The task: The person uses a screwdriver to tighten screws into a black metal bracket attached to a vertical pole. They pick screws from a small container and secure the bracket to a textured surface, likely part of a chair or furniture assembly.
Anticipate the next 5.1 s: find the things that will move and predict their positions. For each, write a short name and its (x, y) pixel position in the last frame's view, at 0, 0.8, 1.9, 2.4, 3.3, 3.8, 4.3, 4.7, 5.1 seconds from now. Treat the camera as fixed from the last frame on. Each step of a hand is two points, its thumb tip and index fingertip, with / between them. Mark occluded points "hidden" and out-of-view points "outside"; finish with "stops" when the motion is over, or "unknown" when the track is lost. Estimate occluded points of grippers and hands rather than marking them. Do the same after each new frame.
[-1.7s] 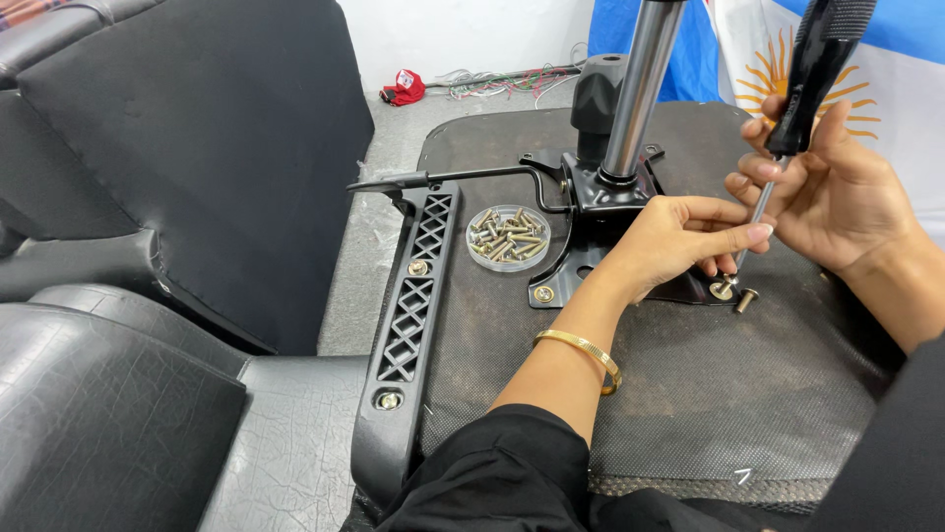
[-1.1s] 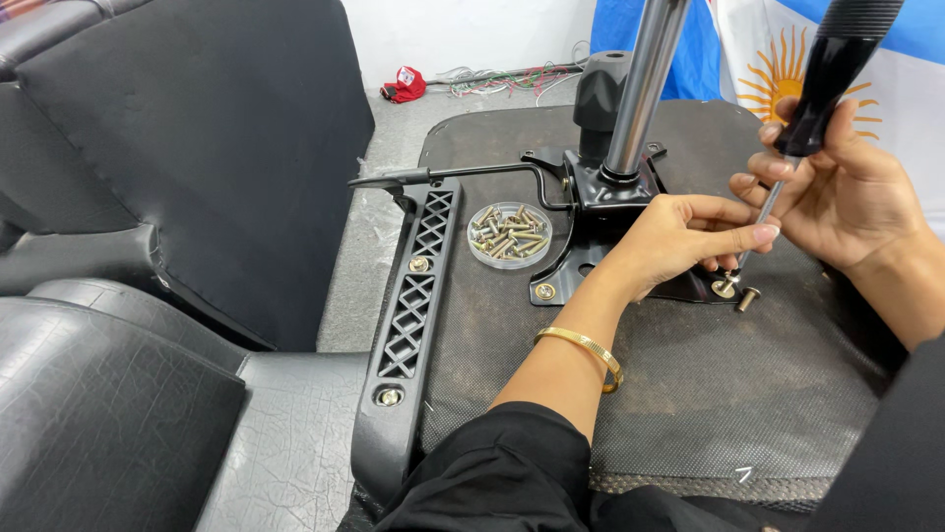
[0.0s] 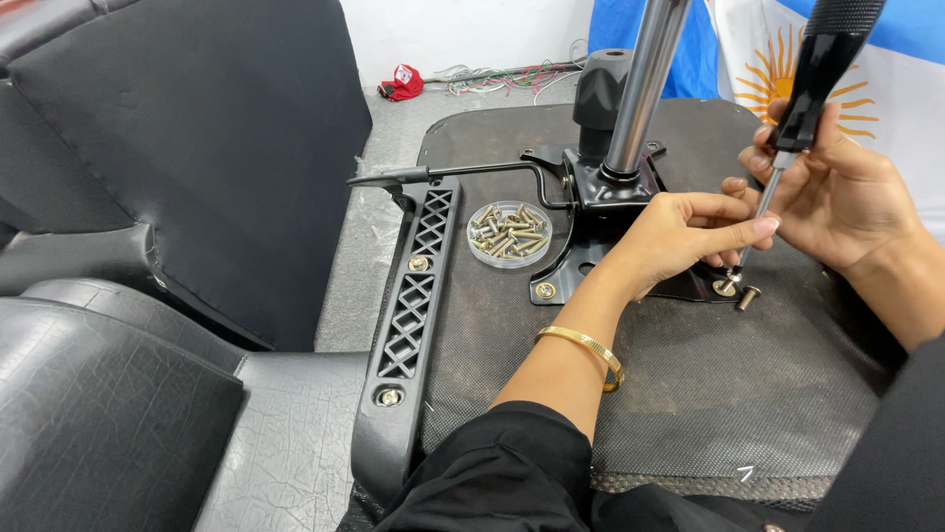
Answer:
black-handled screwdriver: (799, 121) (789, 119) (790, 120) (773, 124) (706, 166) (743, 149) (780, 152) (786, 151) (809, 132)
left hand: (765, 226)/(764, 235) (760, 223)/(762, 227) (574, 129)/(588, 141) (557, 138)/(572, 147) (690, 188)/(685, 191) (723, 226)/(711, 231) (768, 326)/(744, 293) (749, 298)/(731, 276) (749, 301)/(727, 276)
right hand: (836, 105)/(779, 114) (831, 105)/(776, 113) (824, 108)/(775, 121) (802, 109)/(753, 121) (714, 142)/(673, 161) (765, 103)/(716, 136) (811, 84)/(754, 134) (818, 87)/(767, 141) (886, 83)/(797, 113)

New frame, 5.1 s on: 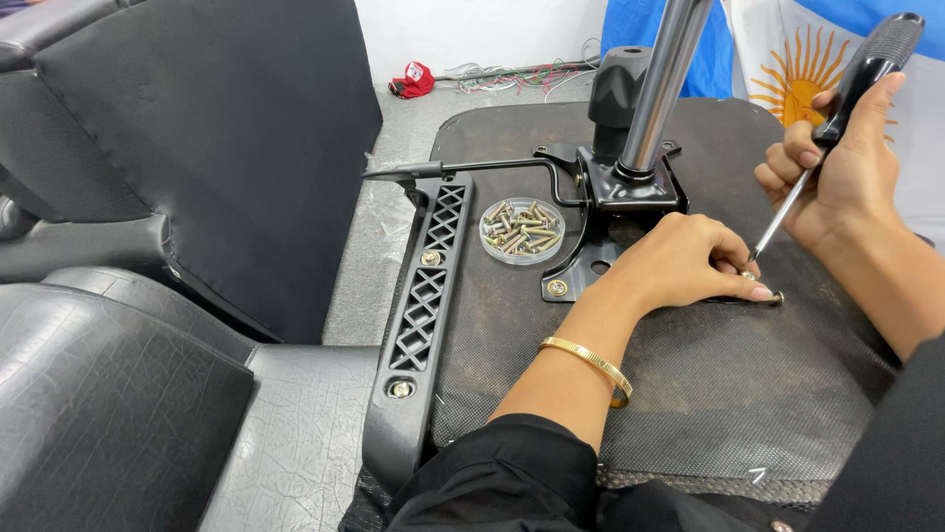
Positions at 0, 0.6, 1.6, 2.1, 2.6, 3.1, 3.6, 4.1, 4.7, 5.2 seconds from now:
black-handled screwdriver: (830, 133) (810, 130) (810, 124) (812, 126) (793, 124) (793, 122) (789, 122) (781, 124) stops
left hand: (766, 302)/(742, 277) (766, 299)/(741, 276) (760, 291)/(730, 277) (766, 296)/(729, 280) (661, 159)/(679, 184) (654, 152)/(675, 183) stops
right hand: (911, 84)/(817, 113) (878, 75)/(788, 120) (857, 94)/(807, 111) (854, 98)/(814, 110) (843, 102)/(783, 109) (838, 95)/(782, 99) (841, 98)/(780, 110) (827, 105)/(771, 117) (812, 105)/(766, 117) (810, 107)/(767, 111)

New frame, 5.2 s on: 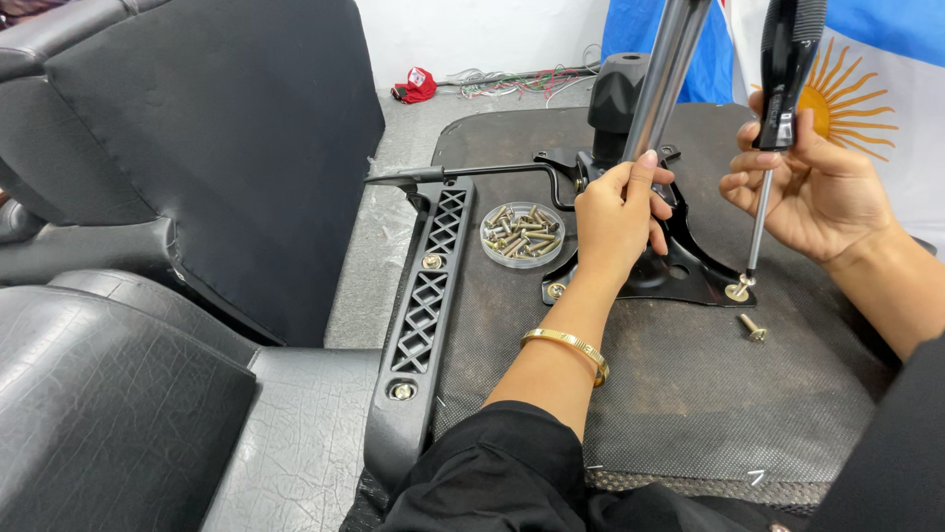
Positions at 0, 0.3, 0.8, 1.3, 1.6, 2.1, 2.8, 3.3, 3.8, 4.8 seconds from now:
black-handled screwdriver: (777, 129) (777, 128) (789, 126) (790, 127) (790, 129) (782, 128) (804, 126) (835, 127) (825, 125) (836, 127)
left hand: (653, 155)/(672, 182) (651, 151)/(672, 179) (576, 138)/(606, 153) (589, 140)/(619, 166) (603, 142)/(626, 170) (618, 144)/(637, 174) (665, 160)/(661, 184) (780, 295)/(740, 277) (787, 309)/(732, 279) (770, 302)/(737, 273)
right hand: (810, 110)/(768, 113) (824, 106)/(768, 116) (836, 101)/(781, 114) (822, 108)/(790, 122) (827, 110)/(785, 123) (834, 104)/(770, 124) (848, 99)/(796, 115) (889, 98)/(836, 112) (883, 104)/(821, 106) (903, 96)/(835, 108)

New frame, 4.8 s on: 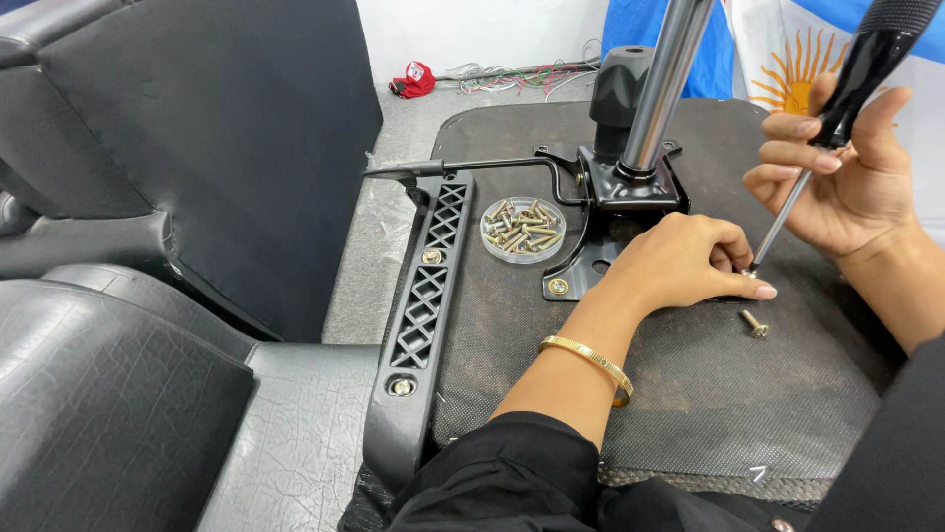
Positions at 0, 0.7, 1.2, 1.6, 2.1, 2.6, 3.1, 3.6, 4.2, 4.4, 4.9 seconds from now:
black-handled screwdriver: (836, 124) (845, 124) (819, 124) (829, 127) (809, 124) (816, 124) stops
left hand: (770, 300)/(736, 271) (712, 199)/(725, 200) (703, 184)/(714, 193) (703, 186)/(715, 194) (703, 185)/(714, 194) (730, 223)/(734, 212) (757, 293)/(743, 270) (766, 293)/(736, 273) (768, 293)/(740, 271) (775, 295)/(738, 274) (766, 300)/(742, 266)
right hand: (903, 94)/(836, 106) (905, 100)/(849, 117) (877, 103)/(824, 124) (853, 111)/(831, 117) (854, 108)/(809, 104) (853, 106)/(815, 107) (863, 100)/(817, 112) (858, 103)/(814, 121) (850, 112)/(816, 126) (838, 111)/(816, 123) (881, 103)/(820, 123)

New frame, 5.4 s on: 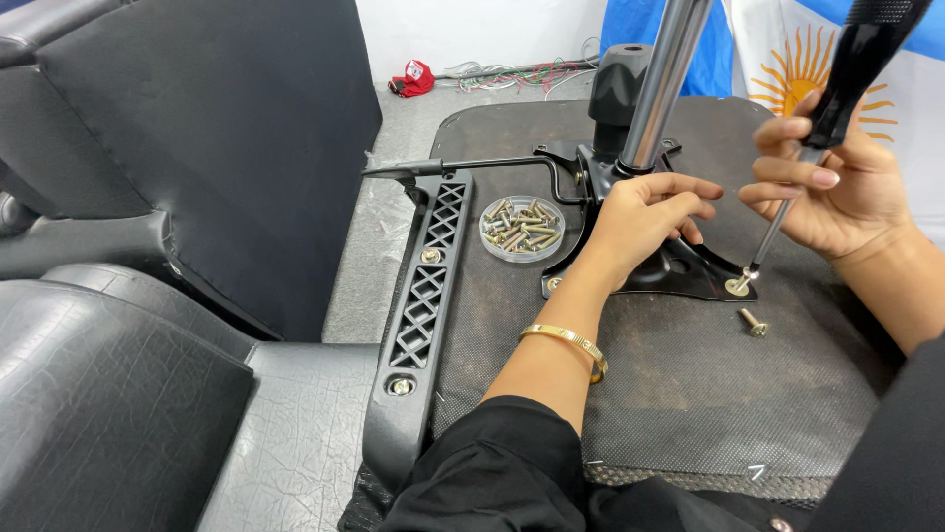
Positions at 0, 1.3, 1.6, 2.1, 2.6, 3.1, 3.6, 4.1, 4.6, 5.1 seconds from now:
black-handled screwdriver: (827, 124) (806, 120) (825, 122) (818, 120) (807, 122) (803, 123) (810, 122) (806, 120) (795, 121) (810, 125)
left hand: (696, 204)/(714, 195) (697, 205)/(713, 197) (696, 204)/(714, 196) (697, 204)/(713, 195) (696, 207)/(712, 198) (696, 208)/(712, 199) (695, 206)/(712, 198) (708, 198)/(720, 195) (783, 223)/(775, 229) (784, 238)/(772, 229)
right hand: (850, 99)/(825, 117) (868, 103)/(802, 124) (832, 103)/(817, 111) (858, 94)/(813, 113) (851, 104)/(798, 119) (852, 110)/(792, 124) (859, 106)/(798, 117) (844, 103)/(803, 107) (833, 95)/(785, 109) (853, 99)/(810, 121)

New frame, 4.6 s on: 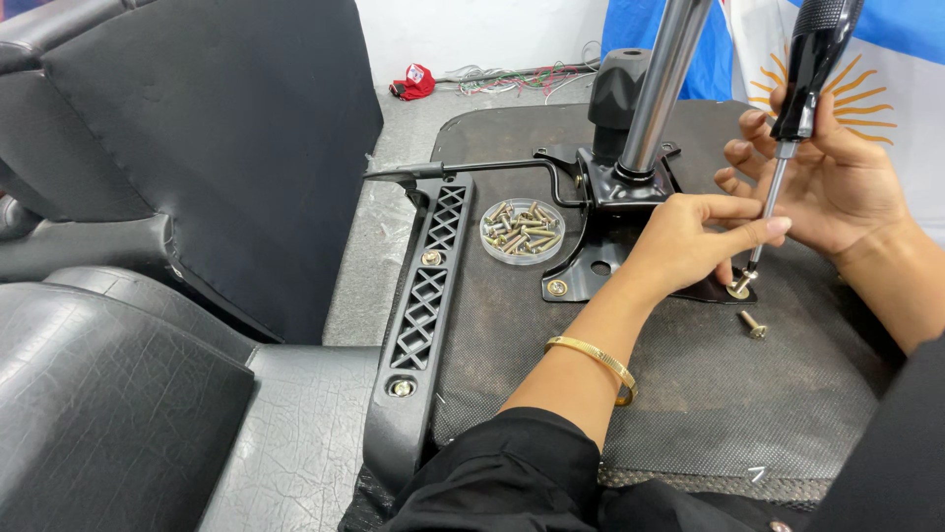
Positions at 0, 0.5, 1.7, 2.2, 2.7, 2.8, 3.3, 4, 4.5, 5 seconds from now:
black-handled screwdriver: (794, 121) (809, 125) (833, 131) (887, 296) (711, 338) (711, 338) (711, 338) (808, 162) (840, 141) (847, 137)
left hand: (782, 223)/(774, 229) (784, 239)/(772, 229) (792, 257)/(769, 240) (772, 261)/(764, 256) (760, 243)/(753, 247) (751, 226)/(748, 233) (629, 146)/(665, 167) (704, 178)/(724, 192) (754, 297)/(746, 273) (773, 286)/(753, 271)
right hand: (832, 95)/(785, 110) (852, 100)/(809, 122) (844, 107)/(815, 117) (743, 151)/(742, 142) (753, 141)/(742, 131) (754, 142)/(743, 134) (778, 330)/(715, 307) (827, 179)/(782, 188) (887, 94)/(839, 117) (896, 99)/(847, 115)

